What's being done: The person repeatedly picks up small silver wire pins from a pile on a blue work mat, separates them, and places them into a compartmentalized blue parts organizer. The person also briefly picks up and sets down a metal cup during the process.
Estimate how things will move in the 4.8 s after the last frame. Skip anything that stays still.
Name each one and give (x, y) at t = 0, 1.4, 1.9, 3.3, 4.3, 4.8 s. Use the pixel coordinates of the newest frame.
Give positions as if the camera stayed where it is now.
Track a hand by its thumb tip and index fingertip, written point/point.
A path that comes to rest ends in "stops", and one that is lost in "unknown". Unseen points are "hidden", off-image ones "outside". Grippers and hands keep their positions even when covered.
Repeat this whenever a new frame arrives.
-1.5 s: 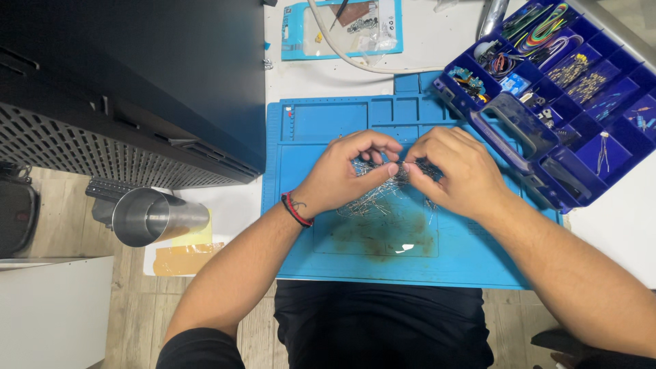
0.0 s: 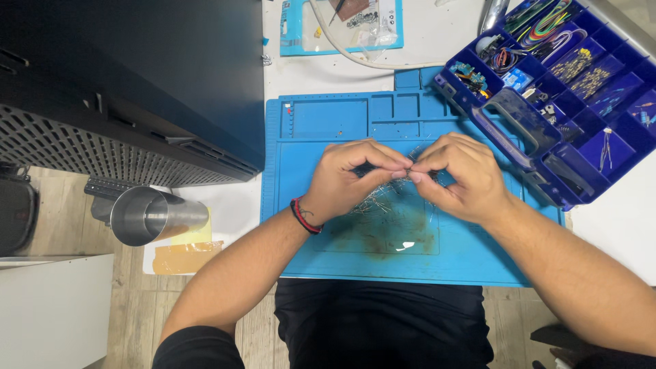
left hand: (405, 173)/(403, 170) (404, 170)/(402, 162) (400, 164)/(400, 160) (399, 166)/(408, 165) (404, 168)/(408, 155) (405, 172)/(409, 157)

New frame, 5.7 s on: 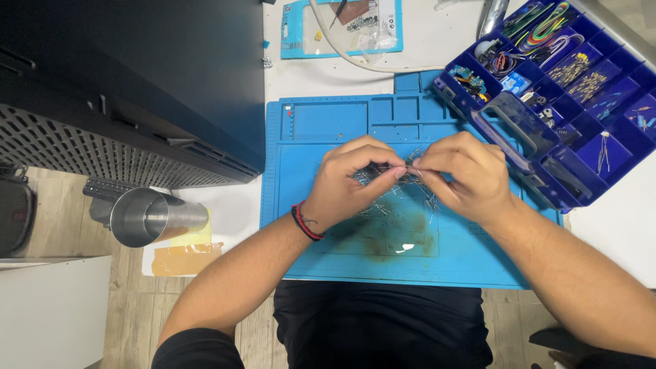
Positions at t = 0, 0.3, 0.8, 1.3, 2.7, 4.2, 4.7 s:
left hand: (402, 168)/(403, 165) (400, 169)/(403, 169) (402, 175)/(406, 174) (388, 157)/(384, 136) (394, 182)/(394, 176) (400, 173)/(408, 166) (394, 173)/(404, 170)
right hand: (413, 162)/(414, 165) (412, 168)/(413, 168) (417, 171)/(413, 175) (542, 116)/(534, 127) (459, 149)/(455, 136) (410, 167)/(409, 164) (413, 162)/(414, 166)

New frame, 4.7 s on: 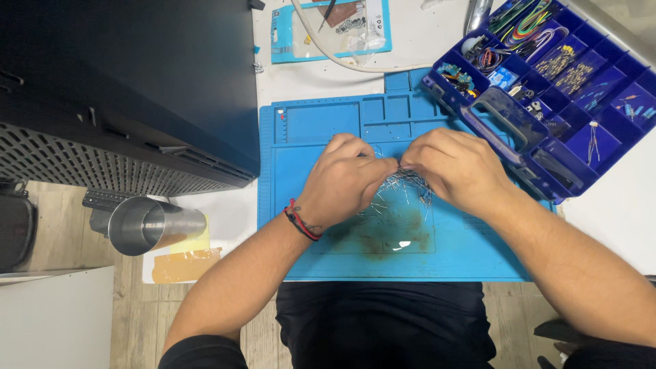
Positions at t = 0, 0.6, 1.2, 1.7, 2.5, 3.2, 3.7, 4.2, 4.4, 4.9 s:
left hand: (387, 169)/(396, 166) (389, 161)/(399, 158) (392, 163)/(396, 159) (394, 166)/(395, 163) (394, 170)/(396, 168) (393, 170)/(396, 163) (370, 142)/(383, 144) (370, 140)/(379, 140) (385, 158)/(390, 149) (378, 179)/(382, 158)
right hand: (405, 157)/(406, 161) (415, 153)/(414, 139) (401, 162)/(399, 161) (403, 161)/(401, 164) (405, 164)/(403, 168) (390, 180)/(394, 134) (485, 115)/(551, 64) (576, 77)/(642, 16) (588, 60)/outside (436, 155)/(455, 153)

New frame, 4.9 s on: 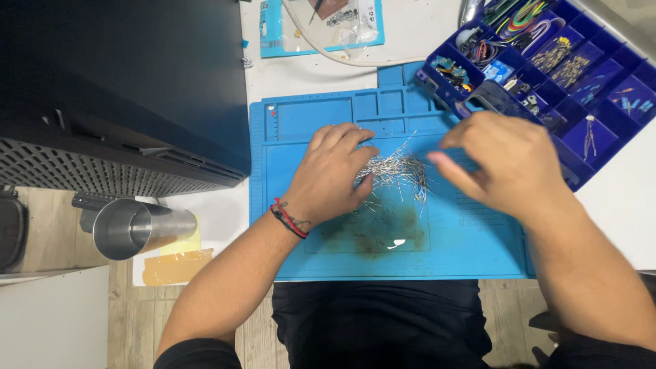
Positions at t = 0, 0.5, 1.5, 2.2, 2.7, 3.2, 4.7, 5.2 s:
left hand: (371, 176)/(376, 154) (373, 170)/(371, 168) (369, 163)/(364, 165) (391, 170)/(394, 160) (383, 159)/(386, 157) (390, 169)/(396, 152) (390, 172)/(391, 170) (393, 173)/(396, 170)
right hand: (431, 152)/(450, 149) (393, 182)/(394, 158) (393, 163)/(389, 149) (394, 166)/(398, 150) (393, 157)/(395, 151) (398, 150)/(402, 149) (397, 172)/(400, 170) (396, 168)/(400, 167)

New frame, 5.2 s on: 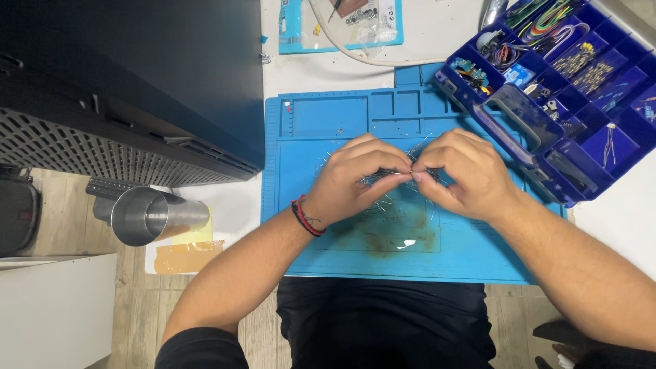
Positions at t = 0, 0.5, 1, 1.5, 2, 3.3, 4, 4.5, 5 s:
silver wire pin: (412, 173) (411, 170) (408, 171) (410, 167) (411, 166) (411, 176) (412, 176) (628, 53) hidden
left hand: (409, 174)/(412, 172) (405, 170)/(403, 171) (403, 170)/(401, 171) (402, 168)/(408, 162) (404, 166)/(411, 163) (405, 176)/(408, 174) (404, 172)/(407, 172) (402, 168)/(398, 148) (396, 160)/(402, 145)
right hand: (411, 170)/(415, 169) (412, 169)/(414, 169) (415, 168)/(417, 169) (414, 164)/(416, 165) (413, 162)/(414, 163) (410, 170)/(422, 175) (417, 174)/(419, 175) outside outside

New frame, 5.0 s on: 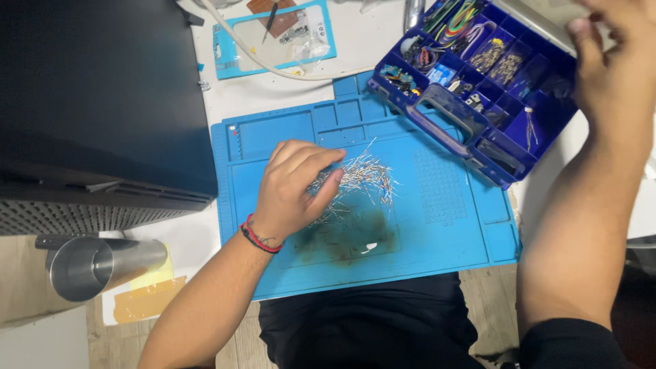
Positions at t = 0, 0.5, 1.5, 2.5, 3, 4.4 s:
pile of silver wire pins: (355, 179) (355, 179) (315, 191) (322, 192) (344, 190) (344, 190)
left hand: (338, 169)/(341, 155) (349, 189)/(348, 167) (277, 203)/(290, 165) (297, 198)/(303, 168) (311, 184)/(304, 172) (339, 174)/(338, 170)
right hand: (575, 25)/(572, 5) (391, 158)/(388, 132) (341, 184)/(344, 176) (342, 194)/(339, 172) (346, 170)/(337, 164) (349, 167)/(350, 165)

